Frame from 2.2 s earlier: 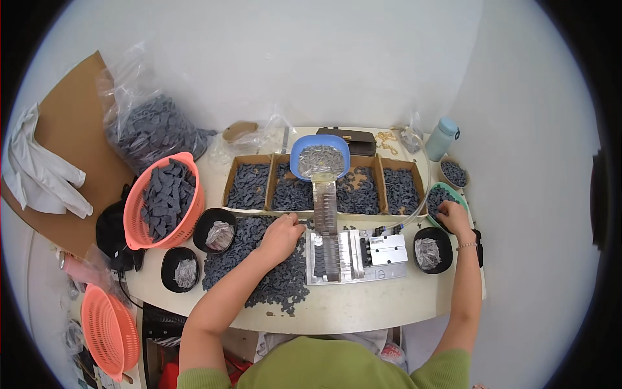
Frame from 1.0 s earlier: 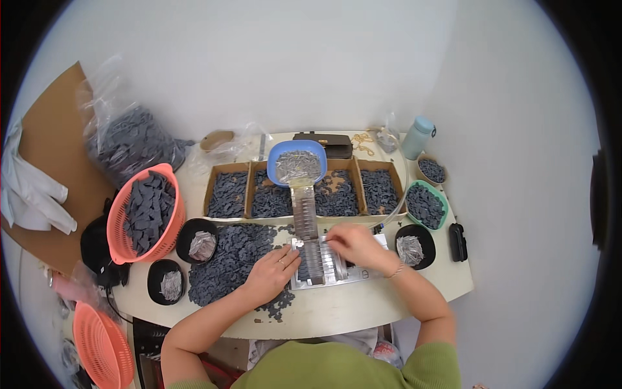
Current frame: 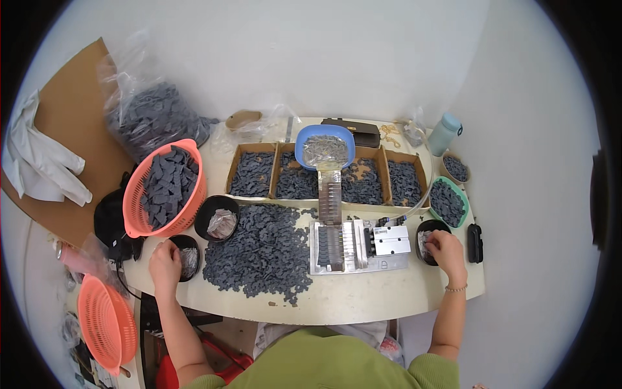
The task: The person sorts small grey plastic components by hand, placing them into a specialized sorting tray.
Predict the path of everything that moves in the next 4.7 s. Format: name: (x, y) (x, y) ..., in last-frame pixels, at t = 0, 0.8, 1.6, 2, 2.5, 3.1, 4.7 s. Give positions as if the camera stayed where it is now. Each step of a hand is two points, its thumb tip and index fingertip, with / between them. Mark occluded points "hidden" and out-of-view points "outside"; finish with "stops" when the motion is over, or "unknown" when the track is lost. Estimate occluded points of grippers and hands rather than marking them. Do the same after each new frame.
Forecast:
left hand: (175, 250)/(173, 250) (326, 274)/(330, 263) (217, 228)/(216, 224) (217, 226)/(215, 220) (296, 243)/(300, 240) (315, 263)/(328, 252) (326, 263)/(329, 243)
right hand: (429, 247)/(431, 243) (379, 252)/(379, 247) (350, 216)/(346, 213) (339, 163)/(340, 156) (342, 155)/(346, 151) (332, 238)/(334, 234) (353, 257)/(339, 248)

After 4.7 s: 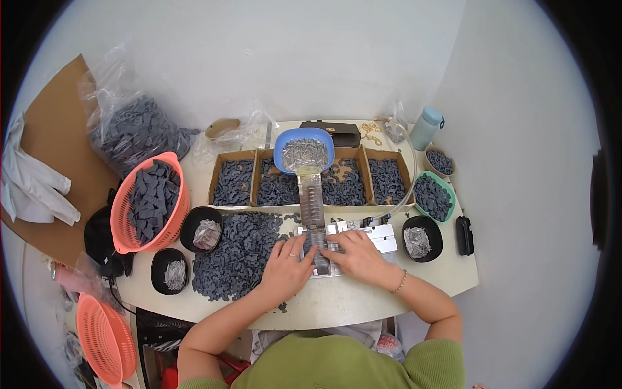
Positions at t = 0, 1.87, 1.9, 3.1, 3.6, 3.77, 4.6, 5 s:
hinged ribbed lid of the sorting tray: (311, 199) (315, 248) (316, 248) (311, 198) stops
strip of joined grey plastic links: (307, 245) hidden hidden (146, 166) hidden hidden hidden hidden
left hand: (312, 266)/(314, 247) (286, 274)/(286, 255) (286, 274)/(287, 256) (158, 170)/(148, 160) (229, 191)/(233, 188) (230, 189)/(234, 185) (308, 272)/(308, 269) (301, 247)/(302, 242)
right hand: (340, 259)/(325, 251) (316, 301)/(311, 280) (319, 297)/(312, 279) (393, 186)/(392, 187) (332, 231)/(325, 226) (312, 250)/(309, 245) (388, 195)/(386, 191) (329, 255)/(324, 250)

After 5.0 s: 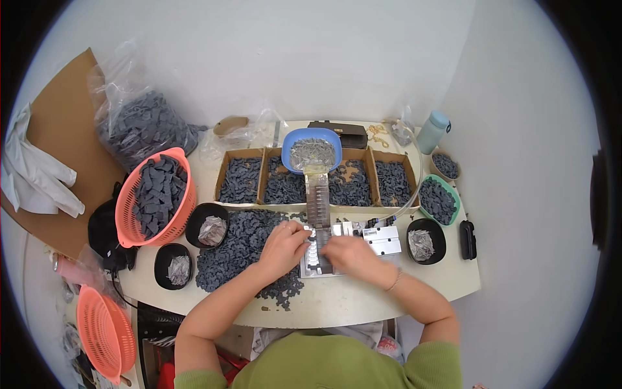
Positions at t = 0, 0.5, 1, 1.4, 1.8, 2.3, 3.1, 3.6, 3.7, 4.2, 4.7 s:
left hand: (306, 246)/(308, 240) (294, 232)/(298, 227) (277, 190)/(278, 190) (304, 243)/(307, 237) (308, 272)/(308, 264) (288, 257)/(288, 253) (308, 257)/(304, 251) (303, 254)/(301, 248) (298, 255)/(296, 249) (300, 284)/(300, 276) (290, 304)/(292, 288)
right hand: (334, 254)/(329, 249) (324, 276)/(315, 263) (325, 274)/(316, 264) (317, 244)/(317, 239) (322, 252)/(320, 247) (326, 267)/(317, 254) (322, 259)/(318, 253) (391, 189)/(392, 185) (394, 187)/(392, 185) (399, 185)/(396, 181) (328, 264)/(325, 259)

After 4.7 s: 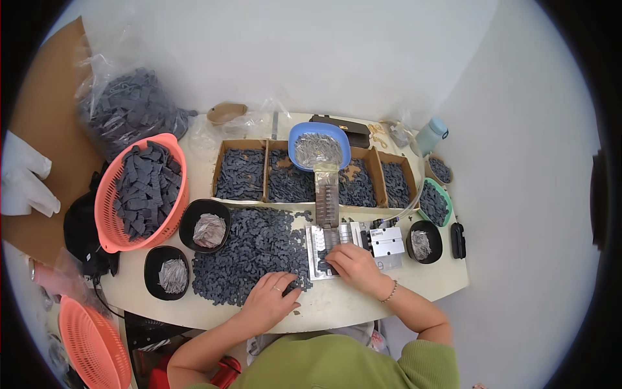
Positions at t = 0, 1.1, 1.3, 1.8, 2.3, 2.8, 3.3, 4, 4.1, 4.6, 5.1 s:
left hand: (296, 306)/(298, 291) (287, 182)/(282, 180) (280, 180)/(277, 177) (307, 272)/(315, 263) (314, 281)/(323, 265) (320, 265)/(317, 259) (320, 280)/(322, 261) (276, 277)/(278, 265) (268, 275)/(270, 265) (283, 260)/(286, 255) (312, 260)/(315, 255)
right hand: (332, 265)/(330, 259) (390, 214)/(389, 200) (388, 225)/(387, 214) (357, 253)/(352, 247) (326, 253)/(321, 246) (329, 242)/(327, 239) (326, 248)/(326, 245) (323, 250)/(322, 244) (331, 230)/(331, 225) (298, 252)/(299, 246) (326, 237)/(326, 232)

